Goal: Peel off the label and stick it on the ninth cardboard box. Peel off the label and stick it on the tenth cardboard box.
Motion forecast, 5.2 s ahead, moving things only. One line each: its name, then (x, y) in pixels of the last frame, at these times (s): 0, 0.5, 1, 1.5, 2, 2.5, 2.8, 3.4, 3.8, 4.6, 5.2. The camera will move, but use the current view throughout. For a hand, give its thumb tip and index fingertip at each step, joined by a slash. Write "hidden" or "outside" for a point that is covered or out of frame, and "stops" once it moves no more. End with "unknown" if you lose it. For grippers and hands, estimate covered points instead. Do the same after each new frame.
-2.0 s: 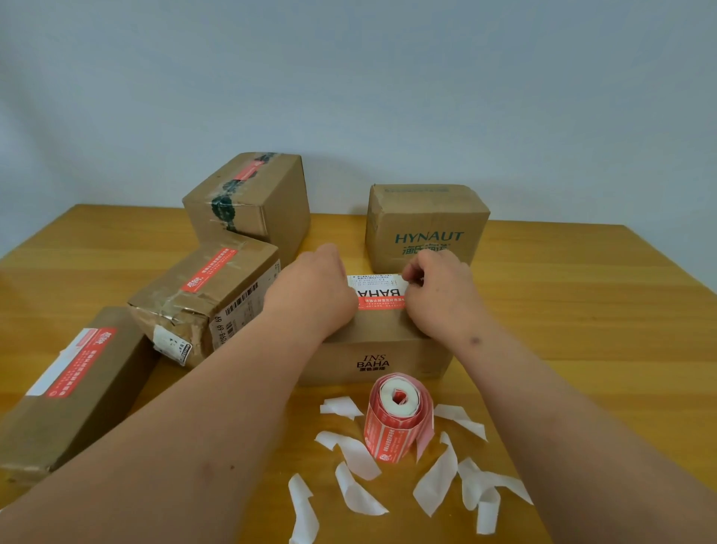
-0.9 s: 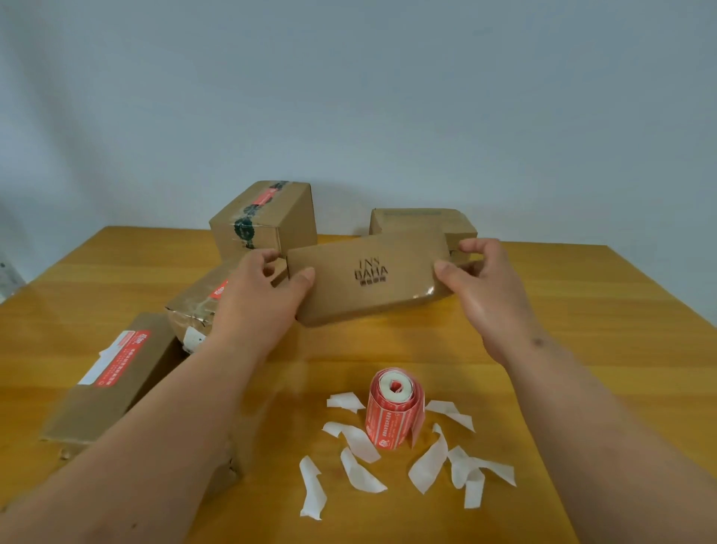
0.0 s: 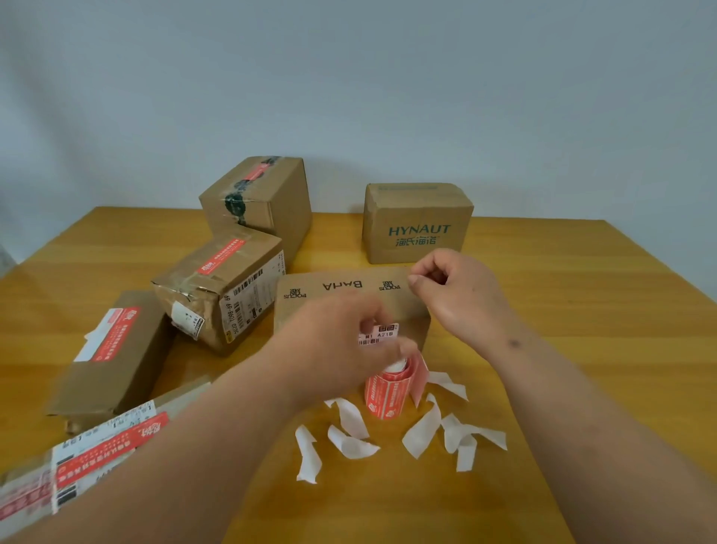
roll of red labels: (391, 386) (383, 382) (385, 383) (380, 407) (381, 410) (382, 410) (382, 407) (389, 404) (387, 407) (384, 412) (382, 411)
red label sticker: hidden hidden hidden hidden hidden (365, 417) (364, 413) (364, 390) (360, 383) (357, 378) (354, 371)
left hand: (418, 341)/(396, 323) (368, 366)/(385, 352) (352, 370)/(371, 360) (388, 388)/(387, 393) (384, 388)/(380, 400) (374, 369)/(375, 393) (371, 368)/(371, 392) (371, 360)/(373, 381) (366, 355)/(369, 376) (365, 340)/(371, 354) (361, 352)/(363, 360)
right hand: (410, 272)/(409, 278) (430, 367)/(402, 357) (408, 382)/(412, 381) (384, 401)/(397, 391) (379, 389)/(377, 392) (374, 385)/(394, 401) (379, 384)/(395, 400) (368, 378)/(385, 369) (368, 379)/(385, 380) (357, 396)/(383, 388) (363, 388)/(370, 379)

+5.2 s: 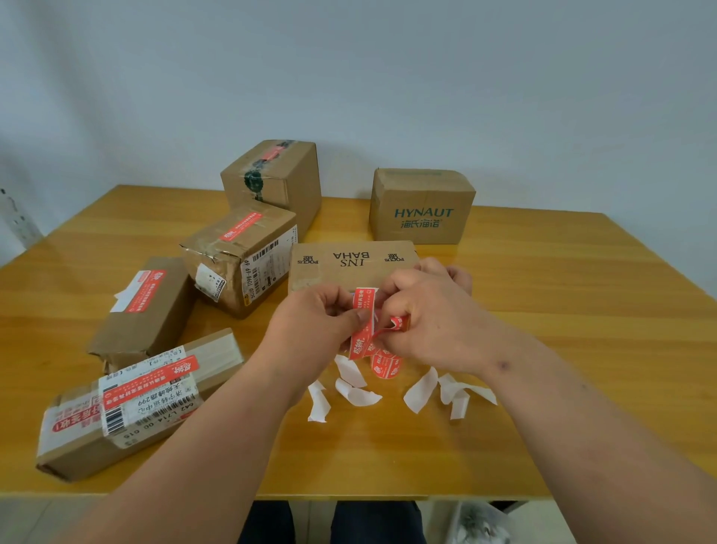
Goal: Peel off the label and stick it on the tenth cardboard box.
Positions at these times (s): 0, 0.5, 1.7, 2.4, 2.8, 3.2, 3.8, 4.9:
red label sticker: (362, 323) (358, 315) (364, 326) (365, 326) (366, 315) (364, 319) (320, 275) (353, 266)
white backing paper strip: hidden hidden hidden hidden hidden hidden (373, 304) (377, 387)
left hand: (369, 308)/(370, 313) (363, 296)/(367, 303) (374, 311)/(369, 305) (374, 296)/(375, 302) (368, 294)/(374, 299) (374, 293)/(378, 301) (290, 264)/(298, 262) (314, 277)/(329, 272)
right hand: (369, 339)/(375, 332) (374, 341)/(377, 338) (383, 290)/(380, 303) (381, 291)/(374, 306) (374, 285)/(373, 303) (372, 287)/(371, 303) (388, 310)/(394, 323) (392, 289)/(356, 274)

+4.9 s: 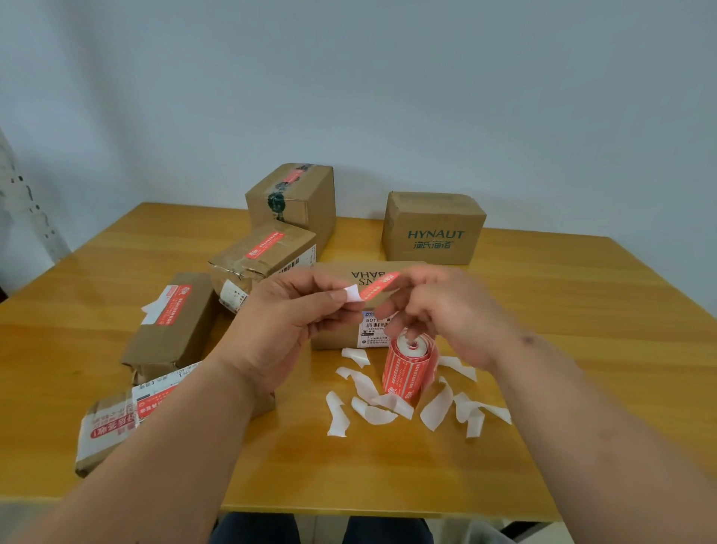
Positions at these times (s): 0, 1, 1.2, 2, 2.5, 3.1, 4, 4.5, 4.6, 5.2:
INS BAHA cardboard box: (370, 306) (370, 306) (370, 306) (370, 306) (370, 306) (370, 306) (370, 306) (370, 306) (370, 306) (363, 292)
red label sticker: (375, 286) (377, 264) (377, 256) (376, 275) (377, 277) (376, 280) (371, 280) (371, 280) (371, 280) (363, 273)
left hand: (342, 296)/(355, 291) (356, 273)/(362, 274) (357, 262)/(351, 240) (350, 264)/(350, 266) (352, 265)/(350, 272) (352, 269)/(349, 270) (343, 264)/(342, 248) (359, 271)/(341, 250) (345, 269)/(339, 250) (342, 267)/(340, 260)
right hand: (413, 308)/(378, 293) (396, 252)/(394, 253) (398, 249)/(395, 244) (398, 268)/(403, 234) (397, 272)/(398, 249) (394, 272)/(398, 251) (409, 263)/(405, 254) (377, 273)/(400, 257) (390, 267)/(400, 255) (392, 303)/(386, 255)

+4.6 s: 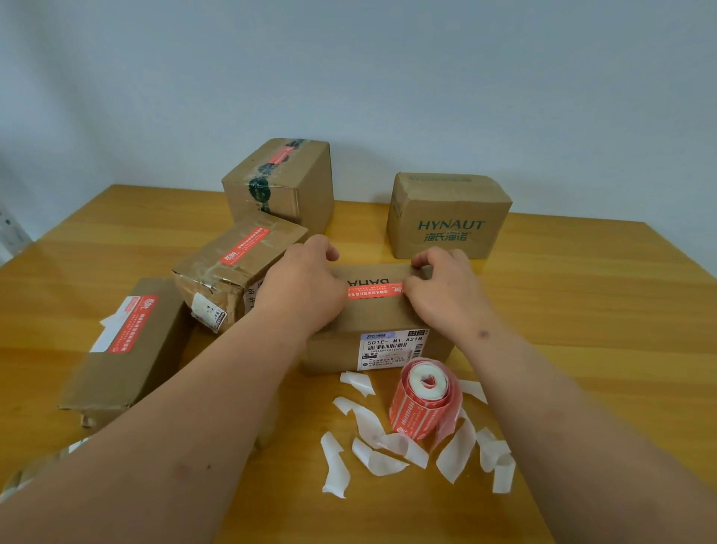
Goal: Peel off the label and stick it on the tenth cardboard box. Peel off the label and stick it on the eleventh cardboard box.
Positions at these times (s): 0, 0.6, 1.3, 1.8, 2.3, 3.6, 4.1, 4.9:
INS BAHA cardboard box: (376, 319) (366, 310) (340, 292) stops
roll of red labels: (422, 399) (422, 399) (422, 399) (418, 403) (419, 407) (414, 412) (415, 414) (419, 416)
red label sticker: (374, 290) (366, 281) (342, 265) stops
red label sticker: hidden hidden hidden hidden hidden (399, 431) (397, 426) (400, 403)
left hand: (344, 275)/(336, 251) (340, 275)/(338, 264) (451, 343)/(423, 319) (435, 394)/(439, 363) (430, 386)/(437, 371) (415, 382)/(410, 404) (413, 379)/(411, 407) (415, 371)/(407, 395)
right hand: (399, 273)/(411, 256) (402, 318)/(394, 256) (460, 355)/(435, 340) (461, 421)/(455, 409) (437, 420)/(439, 417) (416, 400)/(435, 406) (413, 401)/(432, 412) (405, 401)/(424, 399)

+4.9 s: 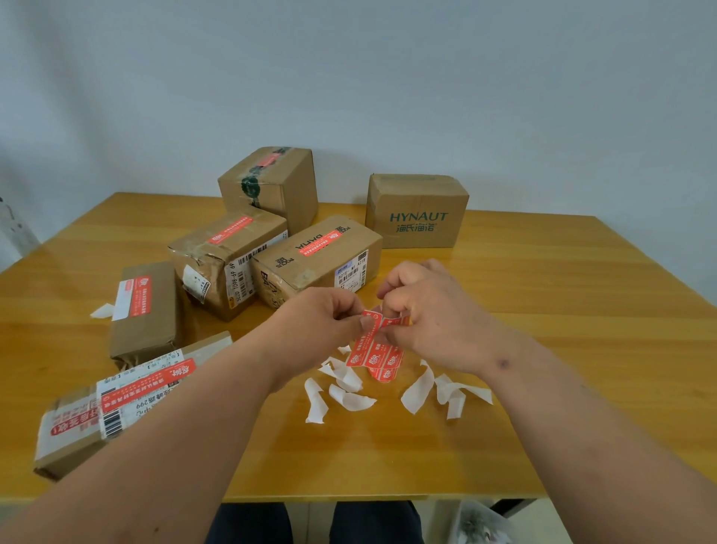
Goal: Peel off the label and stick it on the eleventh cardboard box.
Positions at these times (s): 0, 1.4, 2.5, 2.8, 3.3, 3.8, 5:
red label sticker: (364, 339) (364, 327) (360, 323) (357, 319) (358, 316) (348, 306) (348, 289)
left hand: (376, 314)/(370, 333) (376, 313)/(371, 325) (369, 310)/(363, 323) (365, 306)/(362, 320) (365, 313)/(358, 324) (350, 304)/(351, 315) (357, 292)/(338, 292)
right hand: (369, 338)/(382, 333) (359, 336)/(366, 327) (362, 330)/(366, 322) (357, 338)/(369, 329) (363, 331)/(371, 327) (362, 338)/(379, 340) (353, 299)/(361, 311)

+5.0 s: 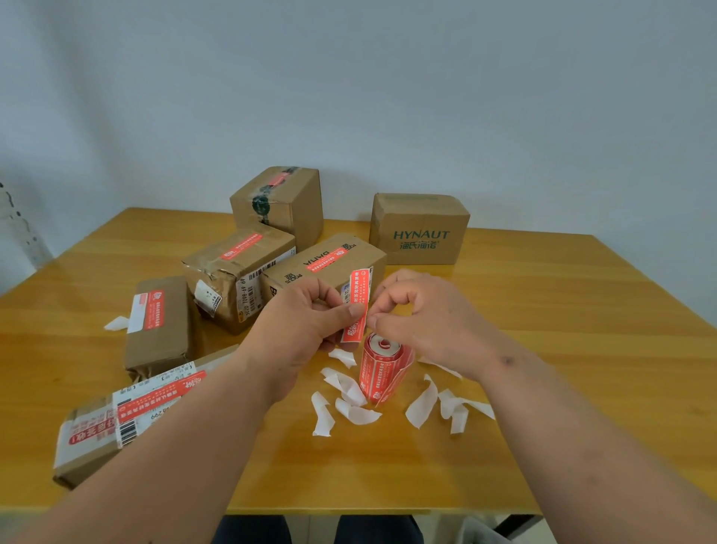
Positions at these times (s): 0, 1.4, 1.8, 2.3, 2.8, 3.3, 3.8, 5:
red label sticker: (356, 305) (369, 297) (383, 294) (380, 297) (359, 283) (359, 285) (351, 282) (365, 294)
white backing paper strip: hidden hidden hidden hidden hidden hidden (349, 284) (349, 377)
left hand: (365, 308)/(346, 308) (357, 297)/(367, 302) (345, 307)/(362, 285) (355, 318)/(352, 289) (349, 303)/(339, 281) (354, 303)/(341, 280) (349, 297)/(342, 274) (344, 307)/(343, 282)
right hand: (361, 315)/(368, 326) (375, 299)/(387, 313) (383, 274)/(397, 301) (379, 277)/(401, 268) (361, 304)/(361, 318) (354, 303)/(365, 321) (353, 297)/(362, 317) (380, 293)/(395, 312)

